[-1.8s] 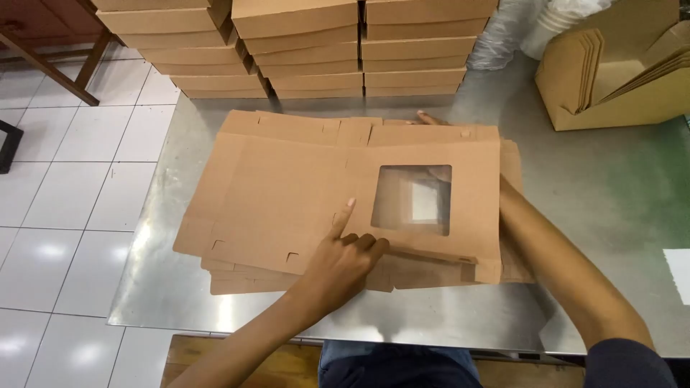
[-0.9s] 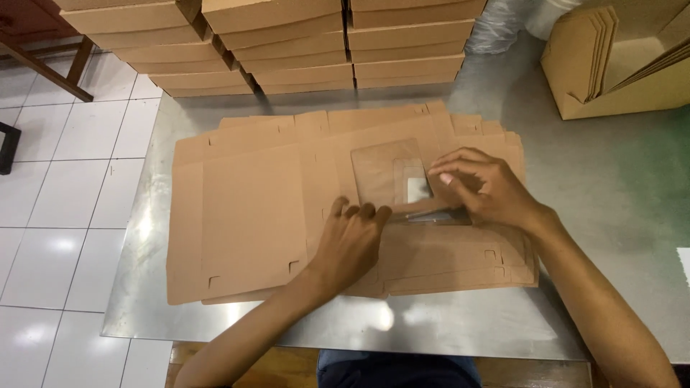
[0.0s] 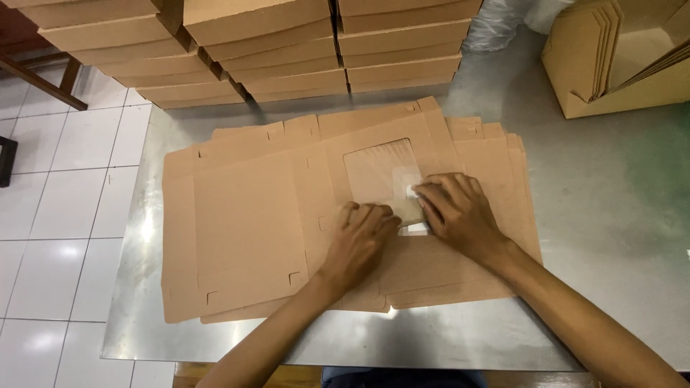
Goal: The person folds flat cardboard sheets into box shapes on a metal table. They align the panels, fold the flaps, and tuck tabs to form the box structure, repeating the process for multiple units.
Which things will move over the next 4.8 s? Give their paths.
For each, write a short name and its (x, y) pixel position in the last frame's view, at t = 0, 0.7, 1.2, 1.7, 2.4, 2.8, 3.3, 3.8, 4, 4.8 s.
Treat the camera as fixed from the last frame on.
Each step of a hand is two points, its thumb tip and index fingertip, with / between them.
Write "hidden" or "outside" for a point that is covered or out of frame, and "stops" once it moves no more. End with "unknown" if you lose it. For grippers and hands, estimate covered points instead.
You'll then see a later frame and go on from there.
left hand: (385, 227)/(393, 224) (396, 241)/(397, 225) (389, 240)/(393, 226) (375, 220)/(378, 218) (369, 202)/(365, 227) (351, 193)/(374, 218) (352, 195)/(369, 214) (355, 194)/(369, 218) (359, 194)/(362, 224) (358, 194)/(361, 223)
right hand: (422, 201)/(417, 191) (418, 225)/(420, 220) (448, 213)/(447, 193) (450, 210)/(447, 183) (427, 216)/(430, 165) (384, 227)/(381, 166) (367, 229)/(361, 169) (428, 214)/(416, 148) (430, 215)/(416, 149) (369, 231)/(366, 166)

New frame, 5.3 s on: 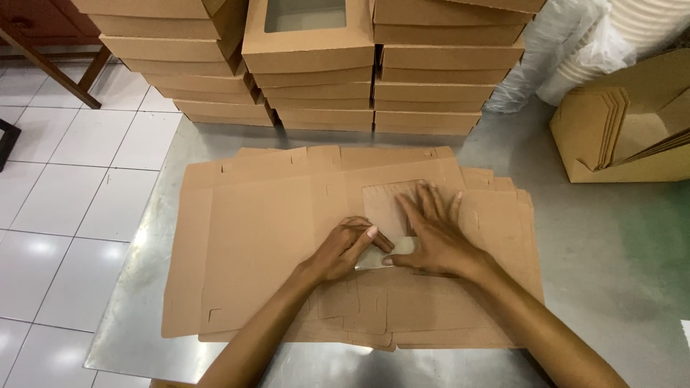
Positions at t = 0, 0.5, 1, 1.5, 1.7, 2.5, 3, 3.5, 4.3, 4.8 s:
brown cardboard box blank with clear window: (325, 226) (327, 228) (325, 234) (319, 258) stops
left hand: (384, 228)/(380, 256) (386, 228)/(377, 259) (392, 270)/(397, 237) (366, 316)/(383, 308) (367, 314)/(395, 302) (394, 277)/(396, 236) (394, 281)/(387, 214) (396, 284)/(360, 188) (401, 260)/(394, 217) (408, 269)/(396, 234)
right hand: (390, 264)/(398, 195) (432, 258)/(437, 182) (448, 257)/(446, 187) (452, 214)/(446, 186) (428, 227)/(431, 198) (421, 225)/(422, 198) (410, 230)/(416, 196) (398, 223)/(406, 191) (438, 192)/(435, 202) (443, 218)/(443, 214)

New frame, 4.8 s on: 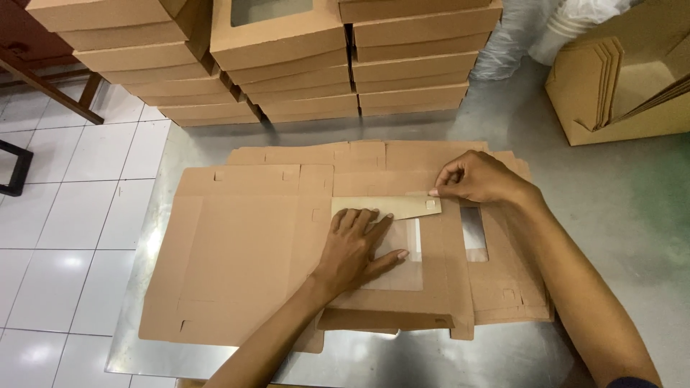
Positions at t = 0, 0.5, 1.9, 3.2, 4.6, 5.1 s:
right hand: (436, 197)/(437, 194) (434, 203)/(440, 200) (354, 204)/(371, 195) (426, 202)/(445, 192) (350, 202)/(373, 198) (402, 204)/(426, 201)

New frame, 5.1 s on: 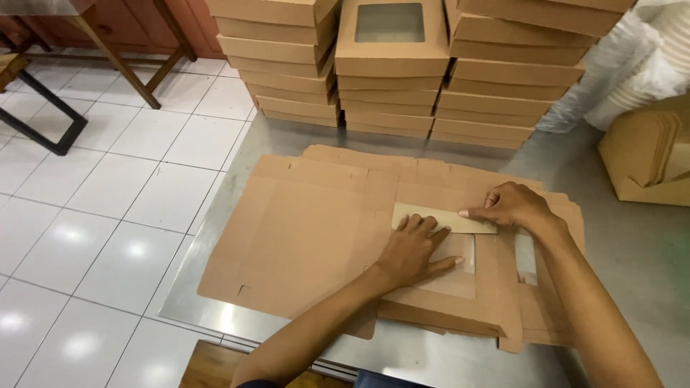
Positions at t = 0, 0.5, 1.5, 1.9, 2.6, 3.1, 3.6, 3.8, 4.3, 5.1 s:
brown cardboard box blank with clear window: (367, 239) (372, 248) (371, 244) (373, 245) (369, 246) (379, 206) (407, 206) (391, 219) (389, 246) (386, 247)
left hand: (457, 261)/(446, 231) (456, 260)/(448, 232) (455, 262)/(449, 230) (445, 256)/(446, 232) (407, 198)/(417, 197) (441, 144)/(452, 133) (517, 257)/(538, 241) (474, 296)/(499, 278) (429, 309)/(440, 317) (457, 287)/(453, 273)
right hand: (466, 217)/(486, 219) (497, 226)/(509, 223) (423, 212)/(437, 210) (414, 208)/(421, 206) (461, 312)/(448, 307) (474, 297)/(452, 282) (503, 197)/(506, 195) (548, 200)/(550, 202) (502, 192)/(492, 189) (465, 219)/(450, 213)

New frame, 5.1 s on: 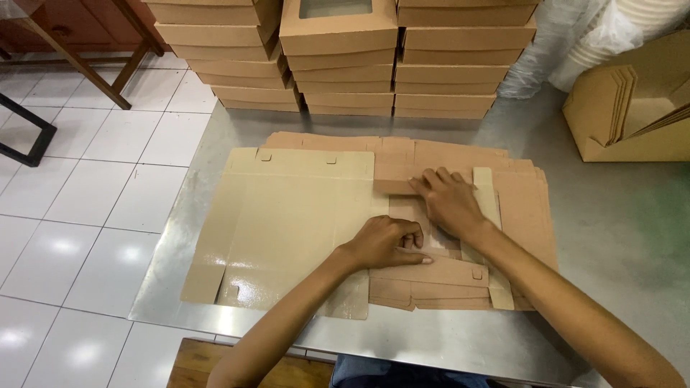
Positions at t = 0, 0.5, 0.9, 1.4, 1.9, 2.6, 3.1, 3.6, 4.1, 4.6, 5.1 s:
brown cardboard box blank with clear window: (351, 228) (361, 213) (379, 199) (373, 212) (375, 210) (379, 206) stops
left hand: (420, 261)/(416, 247) (448, 263)/(444, 261) (465, 257)/(465, 249) (452, 237)/(444, 232) (390, 279)/(404, 214) (389, 267)/(390, 219) (380, 244)/(384, 219) (370, 255)/(375, 207) (366, 285)/(378, 204) (369, 278)/(378, 204) (372, 234)/(375, 207)
right hand: (429, 193)/(415, 188) (442, 171)/(431, 167) (468, 158)/(451, 151) (421, 194)/(441, 162) (437, 192)/(440, 167) (450, 186)/(438, 170) (429, 217)/(422, 219) (414, 256)/(427, 263) (393, 283)/(388, 242) (393, 268)/(387, 242) (382, 300)/(381, 241)

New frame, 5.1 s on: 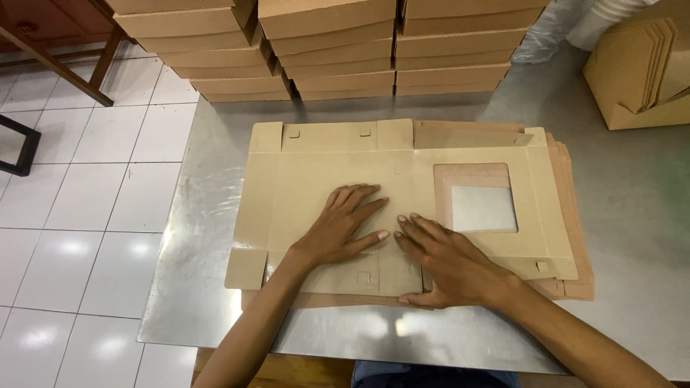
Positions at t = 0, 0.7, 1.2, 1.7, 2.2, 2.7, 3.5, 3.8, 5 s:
left hand: (386, 235)/(386, 203) (382, 245)/(390, 219) (385, 269)/(387, 243) (382, 243)/(389, 212) (386, 241)/(388, 213) (387, 241)/(390, 213) (383, 229)/(389, 209) stops
right hand: (403, 305)/(396, 240) (410, 254)/(400, 254) (419, 240)/(409, 248) (415, 247)/(412, 204) (410, 253)/(413, 197) (391, 248)/(404, 195) (394, 245)/(403, 195) (414, 248)/(405, 196) (387, 246)/(400, 190)

